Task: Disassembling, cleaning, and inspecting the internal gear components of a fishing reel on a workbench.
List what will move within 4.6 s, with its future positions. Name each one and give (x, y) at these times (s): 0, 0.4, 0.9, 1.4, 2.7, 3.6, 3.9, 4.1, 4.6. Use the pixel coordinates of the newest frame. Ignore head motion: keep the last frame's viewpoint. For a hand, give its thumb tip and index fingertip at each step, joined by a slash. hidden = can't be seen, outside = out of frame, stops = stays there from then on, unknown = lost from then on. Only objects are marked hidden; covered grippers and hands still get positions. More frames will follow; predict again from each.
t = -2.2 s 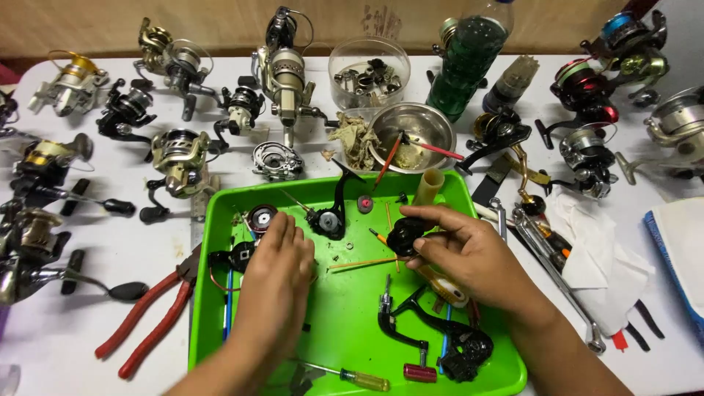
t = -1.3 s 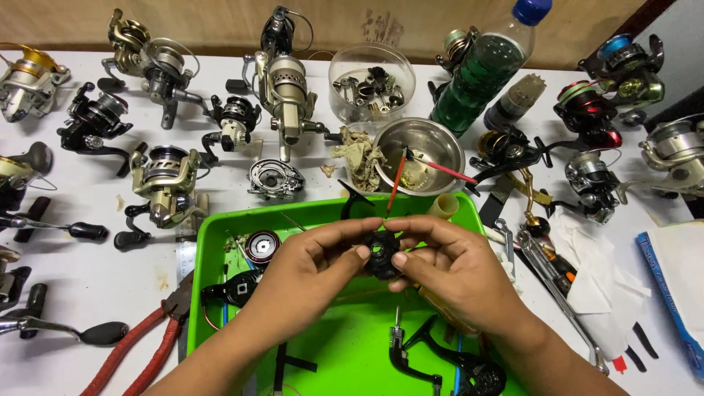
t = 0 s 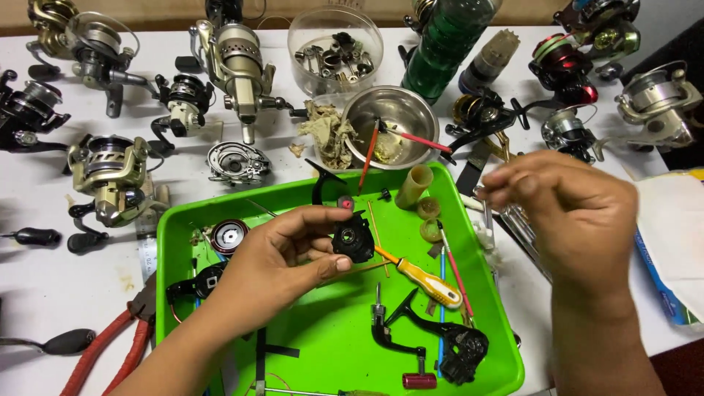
black reel side cover: (353, 239) (358, 248) (359, 250) (357, 247) (337, 239) (329, 215) (346, 230) (351, 234) (355, 242)
left hand: (346, 268)/(348, 219) (354, 276)/(358, 236) (354, 275)/(356, 235) (354, 274)/(351, 229) (352, 267)/(354, 221) (319, 230)/(327, 193) (332, 244)/(342, 210) (339, 256)/(340, 219) (345, 263)/(338, 229)
right hand: (516, 175)/(499, 202) (460, 262)/(470, 254) (451, 254)/(474, 269) (448, 248)/(443, 236) (376, 297)/(347, 244) (368, 281)/(352, 225) (363, 256)/(359, 206) (362, 263)/(363, 208) (367, 266)/(367, 227)

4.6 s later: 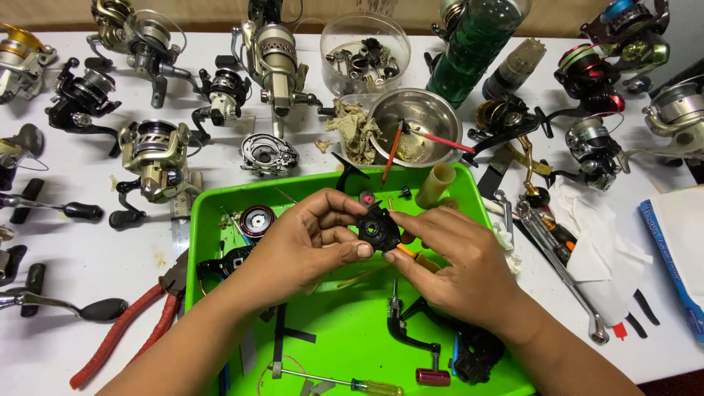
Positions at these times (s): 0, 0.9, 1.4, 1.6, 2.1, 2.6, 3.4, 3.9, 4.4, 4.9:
black reel side cover: (377, 230) (379, 231) (378, 231) (376, 230) (356, 231) (356, 235) (340, 209) (332, 251) (309, 240) (331, 253)
long wooden stick: (363, 276) (363, 276) (363, 276) (363, 276) (363, 276) (363, 276) (363, 276) (363, 276) (349, 289) (427, 251)
left hand: (367, 250)/(362, 217) (368, 264)/(363, 222) (371, 259)/(365, 221) (369, 254)/(365, 217) (370, 258)/(373, 191) (366, 260)/(374, 209) (355, 230)/(343, 164) (346, 279)/(350, 208) (324, 262)/(318, 203) (346, 281)/(350, 224)
right hand: (388, 254)/(391, 215) (390, 254)/(392, 215) (389, 253)/(393, 215) (383, 254)/(389, 220) (393, 239)/(407, 252) (423, 235)/(396, 212) (394, 267)/(387, 252) (387, 265)/(383, 254) (360, 290)/(359, 283) (419, 226)/(402, 213)

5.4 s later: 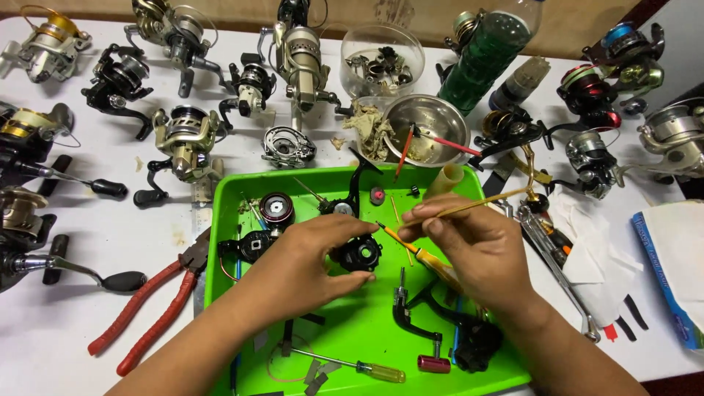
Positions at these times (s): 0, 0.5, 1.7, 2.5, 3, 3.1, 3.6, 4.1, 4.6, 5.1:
black reel side cover: (359, 253) (358, 279) (357, 281) (307, 198) (253, 179) (251, 180) (237, 170) (232, 167) stops
long wooden stick: (462, 208) (407, 251) (407, 271) (403, 245) (397, 253) stops
small metal ball bearing: hidden hidden hidden (358, 280) (359, 269) (360, 267) (361, 256) (384, 220) (354, 234) (342, 233)
left hand: (371, 279)/(377, 227) (370, 306)/(371, 258) (369, 306)/(371, 265) (319, 215)/(306, 169) (260, 202)/(245, 154) (262, 202)/(244, 153) (239, 189)/(232, 145) (229, 184)/(225, 143) stops
right hand: (428, 228)/(414, 215) (382, 269)/(377, 256) (383, 280)/(376, 274) (410, 265)/(402, 240) (360, 287)/(374, 284) (359, 286)/(372, 282) (365, 263)/(355, 254) (392, 224)/(379, 212) (357, 241)/(348, 225) (334, 234)/(320, 222)

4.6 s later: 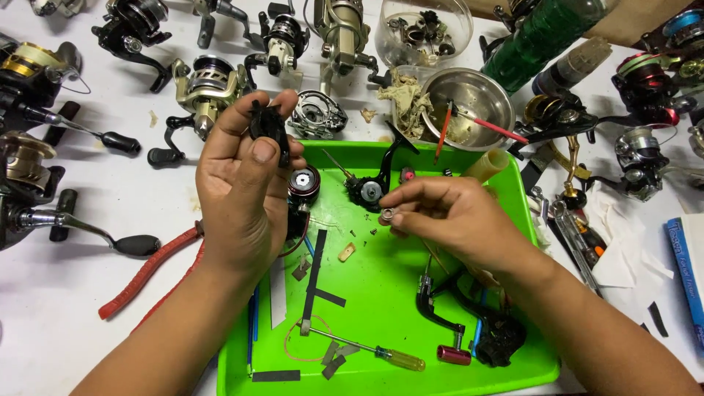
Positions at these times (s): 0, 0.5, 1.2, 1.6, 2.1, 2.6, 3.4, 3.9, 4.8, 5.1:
black reel side cover: (269, 130) (268, 129) (278, 136) (290, 142) (402, 197) (416, 209) (482, 120) (435, 83) (457, 12) (445, 22)
small metal ball bearing: (387, 216) (372, 213) (354, 210) stops
yellow and white screwdriver: (479, 274) (479, 274) (479, 274) (479, 274) (461, 242) (460, 273) (435, 327) (435, 327) hidden hidden
orange-red paintbrush: (443, 132) (443, 132) (443, 132) (443, 132) (443, 132) (443, 132) (443, 132) (443, 132) (437, 118) (538, 35)
left hand: (268, 145)/(260, 101) (269, 147)/(260, 102) (285, 154)/(274, 108) (300, 164)/(284, 115) (397, 212)/(411, 164) (414, 239)/(431, 178) (486, 157)/(485, 93) (445, 116)/(433, 47) (449, 25)/outside (434, 38)/(446, 8)
right hand: (392, 224)/(382, 205) (362, 213)/(349, 200) (366, 215)/(352, 201) (453, 221)/(449, 206) (460, 255)/(459, 239) (462, 289)/(451, 257) (510, 255)/(532, 268) (528, 216)/(537, 211) (459, 116)/(453, 108) (506, 69)/(510, 57)

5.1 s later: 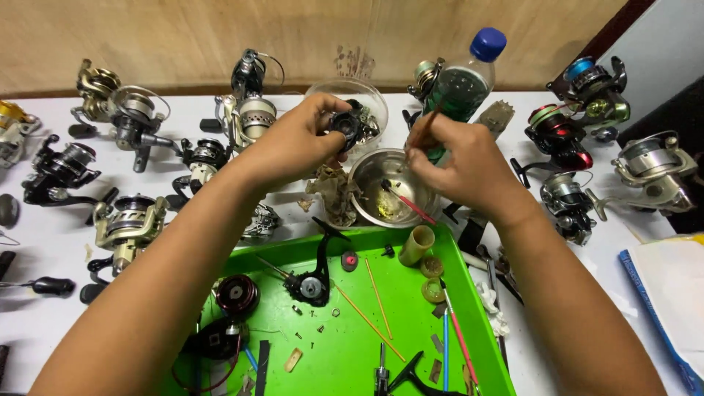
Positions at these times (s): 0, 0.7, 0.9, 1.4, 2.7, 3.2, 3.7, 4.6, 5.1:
black reel side cover: (344, 126) (356, 153) (363, 157) (362, 170) (362, 169) stops
orange-red paintbrush: (424, 130) (402, 149) (408, 144) (404, 145) (464, 123) (454, 128) (439, 142) (433, 145) (429, 146)
left hand: (335, 144)/(345, 113) (345, 160)/(357, 136) (352, 161)/(367, 140) (356, 176)/(369, 152) (364, 186)/(367, 149) (360, 190)/(359, 152) (361, 191)/(362, 150) (360, 184)/(362, 145) (365, 187)/(366, 144)
right hand: (409, 157)/(410, 147) (393, 168)/(384, 160) (393, 162)/(388, 153) (393, 160)/(389, 155) (417, 143)/(421, 132) (418, 140)/(420, 133) (401, 154)/(403, 146) (398, 149)/(397, 149) (398, 155)/(395, 155)

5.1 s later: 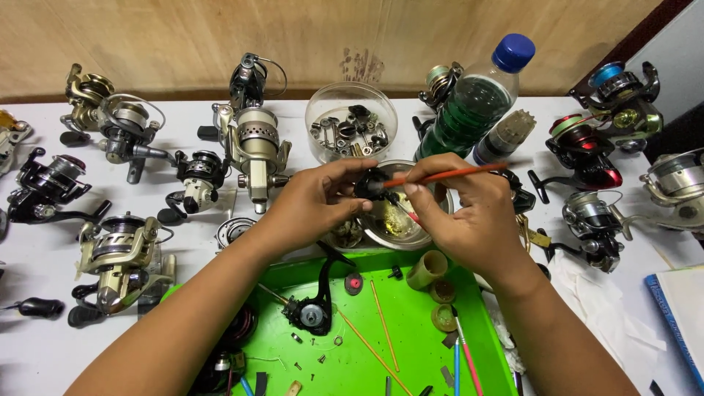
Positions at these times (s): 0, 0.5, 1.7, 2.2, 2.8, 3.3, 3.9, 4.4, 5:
orange-red paintbrush: (445, 175) (453, 176) (460, 174) (462, 170) (424, 173) (414, 179) (458, 177) (450, 187) (458, 183)
right hand: (409, 181)/(405, 182) (413, 187)/(409, 186) (420, 178)/(415, 179) (417, 179)/(417, 178) (406, 188)/(399, 184) (402, 195)/(393, 187) (418, 181)/(419, 179) (409, 194)/(409, 189) (413, 183)/(413, 180)

